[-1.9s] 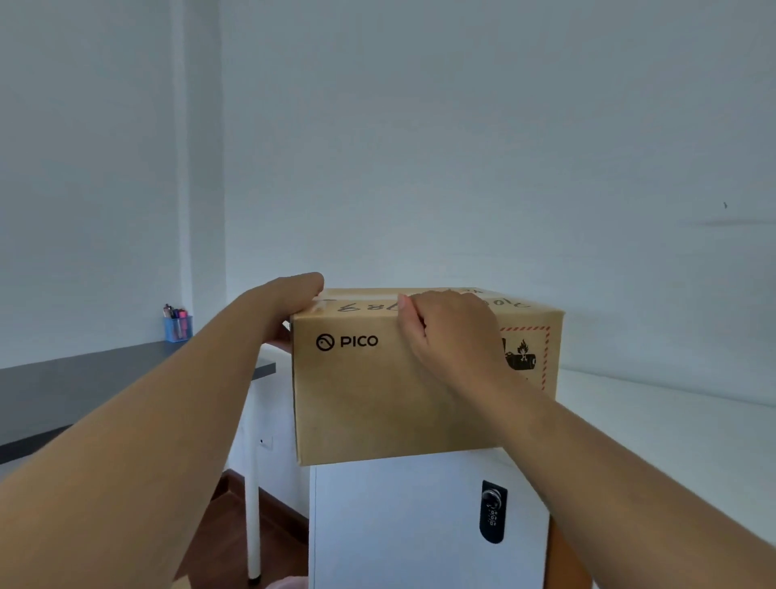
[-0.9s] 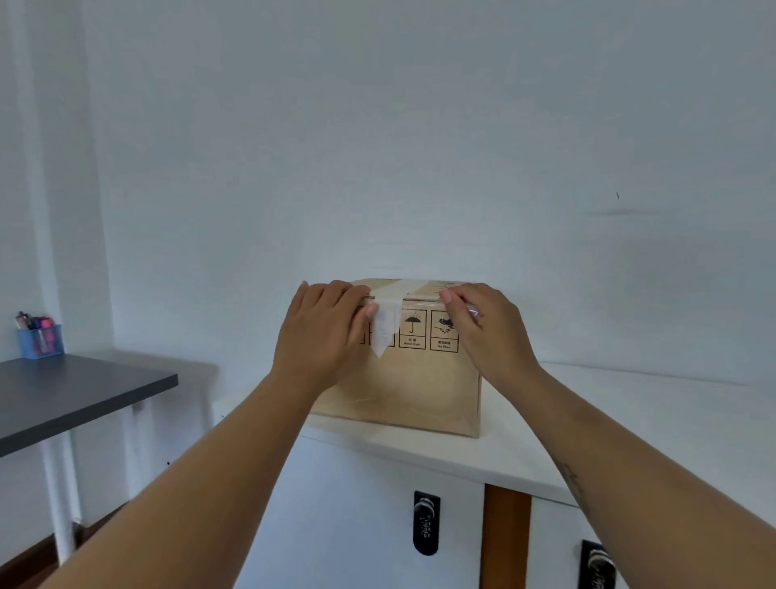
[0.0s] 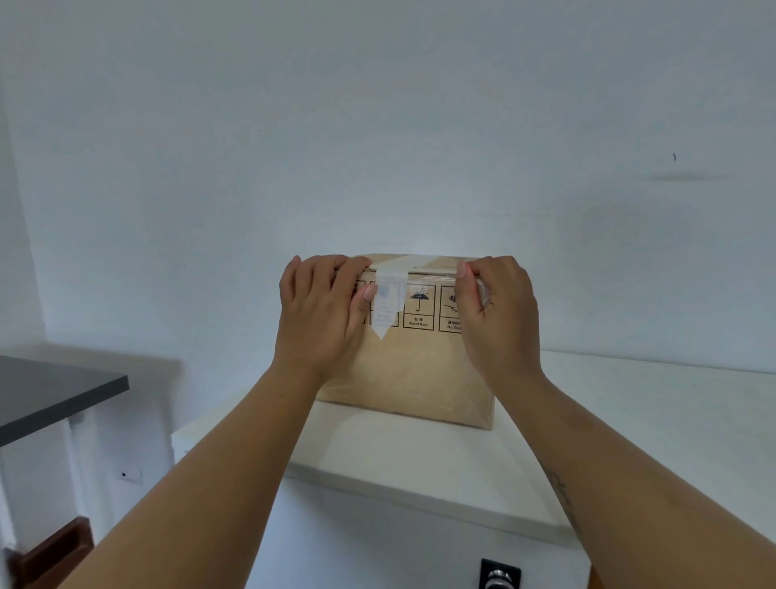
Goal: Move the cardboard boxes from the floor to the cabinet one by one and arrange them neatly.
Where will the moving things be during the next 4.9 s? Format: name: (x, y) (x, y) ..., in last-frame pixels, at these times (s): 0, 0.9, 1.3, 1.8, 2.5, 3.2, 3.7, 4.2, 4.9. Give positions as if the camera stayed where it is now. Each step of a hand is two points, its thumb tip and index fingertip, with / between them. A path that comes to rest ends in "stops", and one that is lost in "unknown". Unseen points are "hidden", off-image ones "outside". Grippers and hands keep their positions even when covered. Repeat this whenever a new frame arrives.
PICO cardboard box with white tape: (400, 342) (396, 344) (370, 337) (347, 331) stops
left hand: (363, 282)/(359, 266) (99, 369)/(105, 307) (93, 397)/(90, 338) (75, 463)/(73, 409) outside unknown
right hand: (467, 267)/(459, 282) (373, 315)/(393, 264) (344, 335)/(379, 274) (253, 384)/(259, 320) outside outside outside outside outside

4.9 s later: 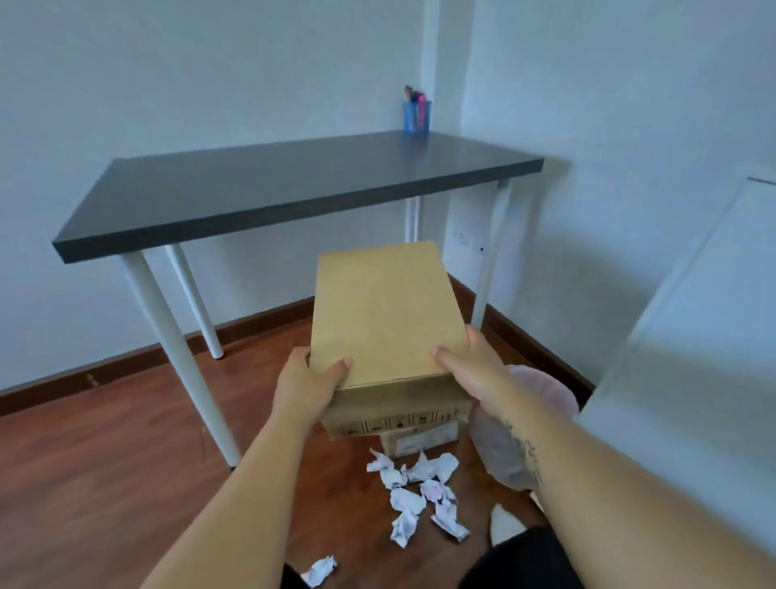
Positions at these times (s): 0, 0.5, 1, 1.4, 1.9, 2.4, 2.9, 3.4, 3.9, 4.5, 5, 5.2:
plain cardboard box: (388, 338) (580, 252) hidden hidden hidden hidden outside outside outside outside stops
left hand: (348, 356)/(320, 350) (499, 242)/(449, 225) unknown
right hand: (434, 345)/(446, 330) (685, 250)/(704, 241) unknown

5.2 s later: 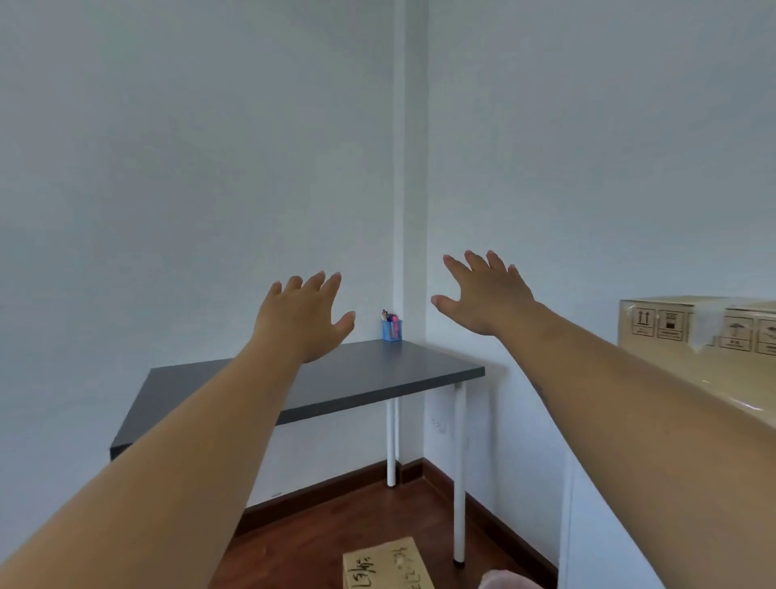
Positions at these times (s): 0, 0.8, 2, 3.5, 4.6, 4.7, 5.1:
cardboard box with handwriting and shipping label: (386, 567) (386, 567) outside (428, 497) hidden hidden hidden
left hand: (353, 308)/(336, 269) (352, 492)/(344, 465) outside (374, 491)/(362, 491) outside outside unknown
right hand: (436, 293)/(449, 251) (400, 485)/(407, 451) outside (486, 504)/(494, 486) unknown

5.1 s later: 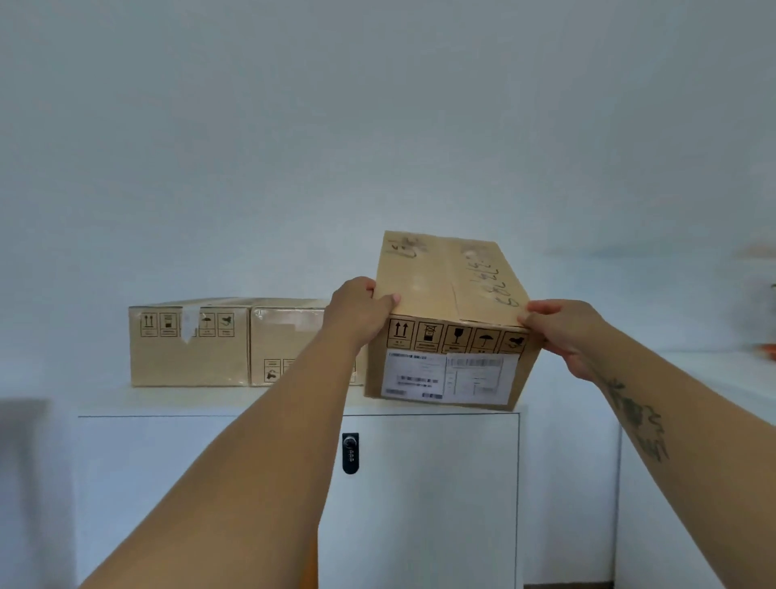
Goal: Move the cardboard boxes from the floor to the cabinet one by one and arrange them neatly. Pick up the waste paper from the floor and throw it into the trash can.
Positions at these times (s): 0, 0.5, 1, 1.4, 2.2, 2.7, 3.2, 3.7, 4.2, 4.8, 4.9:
cardboard box with handwriting and shipping label: (451, 321) (442, 360) (423, 345) (419, 339) (421, 339) (419, 339) (419, 339) hidden hidden hidden hidden
left hand: (397, 293)/(383, 292) (378, 308)/(382, 322) (351, 308)/(348, 309) (350, 311)/(346, 315) (350, 311)/(345, 313) (307, 314)/(298, 286) (97, 345)/(71, 301) outside outside outside outside
right hand: (517, 318)/(524, 308) (447, 338)/(466, 308) (422, 339)/(443, 302) (418, 334)/(439, 300) (396, 324)/(418, 307) (353, 311)/(366, 275) (195, 343)/(198, 290) outside outside outside outside

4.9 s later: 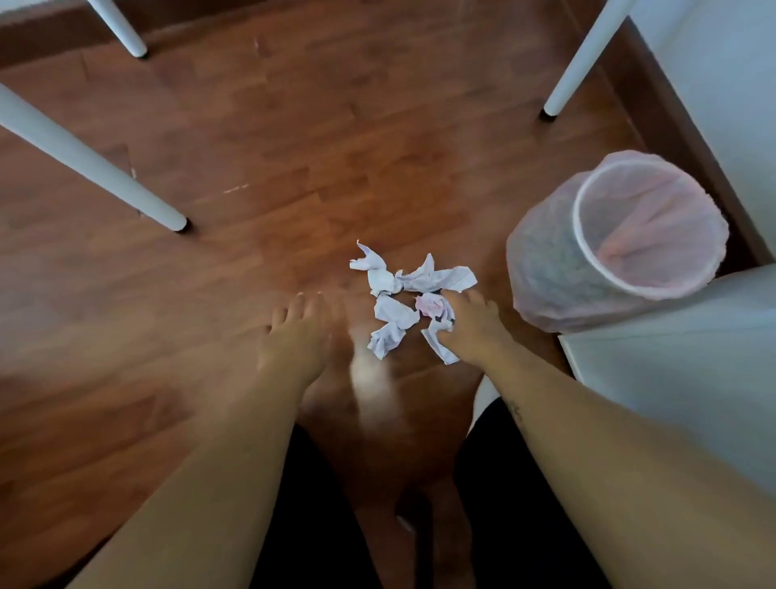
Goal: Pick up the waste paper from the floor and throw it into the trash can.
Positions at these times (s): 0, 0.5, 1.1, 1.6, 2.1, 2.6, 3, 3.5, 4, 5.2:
small crumpled white paper: (275, 401) (290, 367) hidden hidden hidden hidden hidden hidden hidden hidden
crumpled white paper ball: (386, 340) (386, 340) (399, 346) (393, 352) (521, 226) (600, 238) (598, 252) stops
crumpled white paper strip: (439, 344) (427, 344) (431, 319) (440, 322) hidden hidden hidden hidden hidden hidden
crumpled pink-marked paper: (433, 306) (433, 306) (431, 302) (439, 308) (637, 217) (629, 249) hidden hidden hidden hidden
long crumpled printed paper: (436, 278) (436, 278) (436, 278) (436, 278) (436, 278) (436, 278) (436, 278) (436, 278) (436, 269) (482, 241)
twisted white paper scrap: (375, 270) (375, 270) (375, 270) (375, 270) (375, 270) (375, 270) (375, 270) (375, 270) (380, 281) (404, 267)
flattened white paper wad: (395, 312) (395, 312) (395, 312) (395, 312) (395, 312) (395, 312) (395, 312) (395, 312) (392, 305) (418, 315)
left hand: (326, 333)/(316, 290) (290, 369)/(286, 352) (404, 356)/(397, 341) (404, 363)/(395, 336) (541, 248)/(533, 233) (655, 225)/(647, 189) (476, 214)/(471, 183) (397, 316)/(394, 257) (375, 304)/(380, 278) (412, 284)/(406, 274)
right hand: (438, 327)/(445, 291) (434, 360)/(434, 341) (438, 323)/(435, 318) (450, 325)/(451, 314) (618, 238)/(626, 234) (662, 247)/(707, 225) (542, 217)/(538, 191) (440, 283)/(425, 235) (446, 285)/(444, 271) (479, 266)/(475, 260)

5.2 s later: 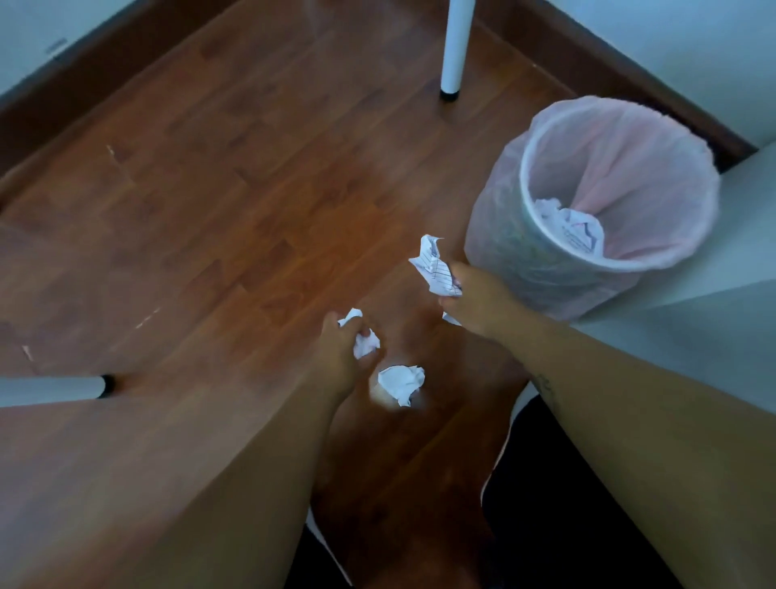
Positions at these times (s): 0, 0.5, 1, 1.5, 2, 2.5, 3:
long crumpled printed paper: (435, 270) (433, 338) (395, 358) (455, 262) (669, 138) (643, 170) (657, 170)
twisted white paper scrap: (361, 335) (403, 380) (367, 391) (367, 305) (629, 110) (563, 206) (563, 206)
flattened white paper wad: (401, 384) (426, 379) (392, 403) (433, 301) (666, 156) hidden hidden
left hand: (378, 351)/(368, 341) (423, 402)/(408, 361) (398, 422)/(376, 377) (370, 313)/(371, 307) (654, 144)/(642, 48) (556, 205)/(542, 154) (562, 186)/(541, 131)
right hand: (444, 300)/(437, 295) (424, 367)/(421, 353) (382, 389)/(382, 381) (451, 299)/(446, 276) (635, 167)/(683, 126) (593, 220)/(615, 189) (625, 210)/(620, 201)

